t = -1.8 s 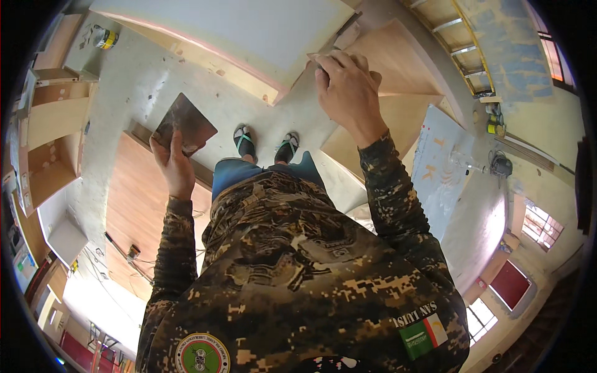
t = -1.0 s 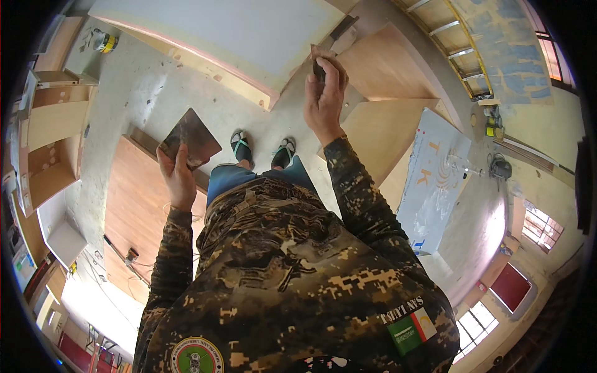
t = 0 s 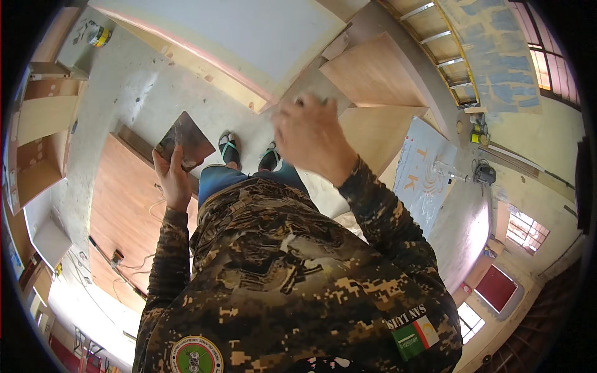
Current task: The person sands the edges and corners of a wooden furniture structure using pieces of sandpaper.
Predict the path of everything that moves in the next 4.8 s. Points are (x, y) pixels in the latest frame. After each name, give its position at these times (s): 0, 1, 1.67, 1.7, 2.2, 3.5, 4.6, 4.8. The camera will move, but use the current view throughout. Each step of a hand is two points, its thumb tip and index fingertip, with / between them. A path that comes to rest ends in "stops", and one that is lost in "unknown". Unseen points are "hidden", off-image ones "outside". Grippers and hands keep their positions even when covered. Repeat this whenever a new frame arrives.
wide metal scraper blade: (185, 142) (183, 135) (180, 138) (181, 137) (181, 135) (177, 133) (168, 107) (151, 123)
small putty-stained scraper: (283, 109) (340, 45) (345, 45) (347, 43) (351, 40) (332, 55) (348, 56) (339, 40)
left hand: (175, 146)/(170, 137) (172, 142)/(169, 134) (170, 141)/(168, 134) (170, 141)/(168, 134) (170, 140)/(166, 133) (166, 138)/(164, 131) (153, 118)/(155, 93) (139, 135)/(140, 114)
right hand: (286, 125)/(280, 115) (341, 47)/(339, 40) (338, 56)/(339, 43) (338, 54)/(341, 40) (351, 44)/(349, 35) (336, 59)/(330, 52) (343, 73)/(343, 59) (343, 48)/(340, 37)

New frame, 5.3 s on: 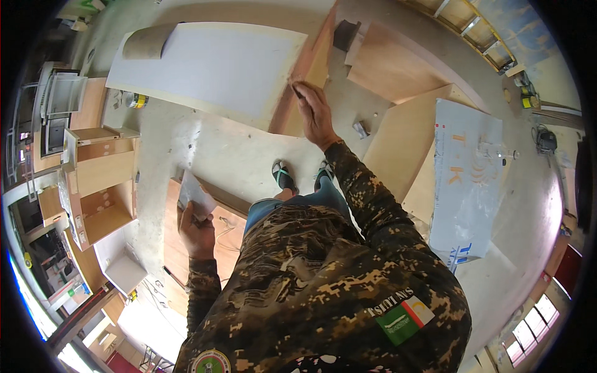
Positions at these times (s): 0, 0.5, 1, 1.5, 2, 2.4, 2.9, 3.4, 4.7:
wide metal scraper blade: (195, 196) (245, 164) (223, 155) (196, 188) (241, 174) (239, 160) (213, 148) (193, 167) (218, 154)
small putty-stained scraper: (295, 88) (270, 150) (324, 80) (284, 103) (270, 165) (291, 167) (278, 171) (282, 133) (293, 147)
left hand: (188, 205)/(187, 197) (237, 172)/(237, 164) (214, 167)/(210, 149) (190, 198)/(187, 183) (232, 182)/(232, 174) (232, 168)/(223, 154) (208, 161)/(195, 152) (187, 175)/(177, 165) (209, 162)/(211, 150)
right hand: (304, 98)/(298, 85) (289, 176)/(278, 161) (323, 93)/(319, 80) (293, 115)/(288, 100) (288, 186)/(277, 172) (300, 184)/(288, 173) (292, 189)/(280, 176) (280, 145)/(285, 128) (297, 162)/(290, 147)

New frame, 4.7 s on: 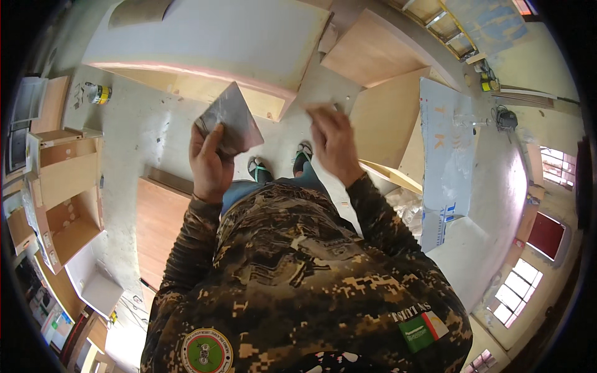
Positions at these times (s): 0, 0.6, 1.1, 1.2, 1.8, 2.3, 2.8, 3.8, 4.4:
wide metal scraper blade: (229, 119) (215, 147) (231, 131) (224, 123) (214, 156) (247, 123) (208, 136) (211, 143) (211, 147)
small putty-stained scraper: (311, 110) (293, 117) (284, 141) (311, 115) (284, 123) (288, 122) (316, 79) (286, 123) (315, 71)
left hand: (220, 128)/(220, 115) (207, 151)/(206, 141) (221, 139)/(224, 125) (212, 134)/(214, 118) (206, 162)/(202, 153) (243, 131)/(231, 120) (201, 142)/(191, 135) (204, 148)/(199, 142) (205, 153)/(200, 147)
right hand: (315, 125)/(309, 110) (295, 127)/(289, 114) (297, 159)/(288, 142) (314, 131)/(309, 114) (298, 135)/(293, 121) (294, 152)/(279, 137) (318, 94)/(318, 80) (302, 128)/(298, 114) (320, 77)/(319, 73)

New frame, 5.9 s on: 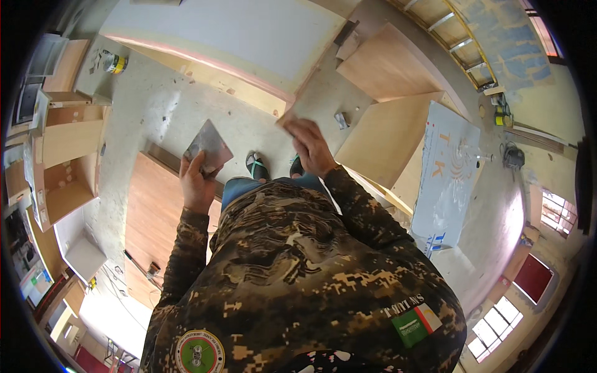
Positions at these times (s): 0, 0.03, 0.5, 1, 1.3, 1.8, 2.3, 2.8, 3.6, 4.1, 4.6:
wide metal scraper blade: (207, 148) (211, 145) (247, 123) (243, 118) (244, 109) (192, 91) (191, 134) (199, 131) (249, 125) (253, 118) (211, 135)
small putty-stained scraper: (286, 121) (284, 130) (290, 116) (272, 130) (310, 121) (320, 103) (315, 62) (332, 58) (288, 132) (286, 122) (346, 45)
left hand: (201, 153)/(198, 144) (204, 151)/(201, 142) (242, 129)/(234, 117) (244, 134)/(245, 123) (239, 116)/(228, 103) (184, 100)/(170, 92) (184, 140)/(172, 129) (194, 139)/(183, 127) (241, 128)/(240, 120) (245, 123)/(242, 110) (201, 140)/(200, 129)
right hand: (297, 139)/(292, 125) (294, 146)/(287, 133) (291, 148)/(276, 129) (279, 155)/(278, 130) (309, 144)/(304, 125) (319, 117)/(317, 102) (313, 68)/(319, 55) (335, 65)/(331, 57) (294, 152)/(285, 134) (301, 143)/(294, 127) (346, 48)/(345, 42)

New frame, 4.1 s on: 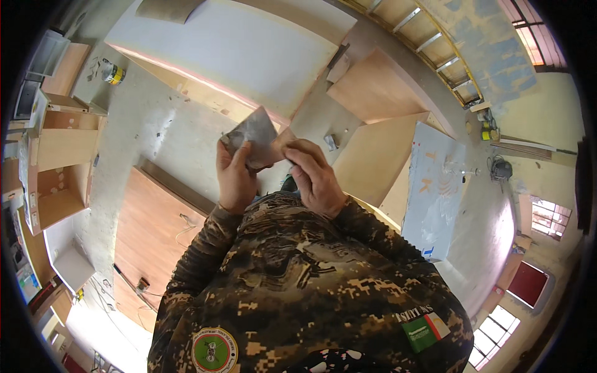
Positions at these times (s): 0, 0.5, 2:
wide metal scraper blade: (253, 138) (211, 152) (190, 147)
small putty-stained scraper: (284, 144) (341, 71) (339, 73)
left hand: (245, 143)/(242, 130) (201, 156)/(201, 145) (180, 156)/(181, 135)
right hand: (297, 164)/(292, 148) (340, 74)/(339, 69) (344, 82)/(338, 73)

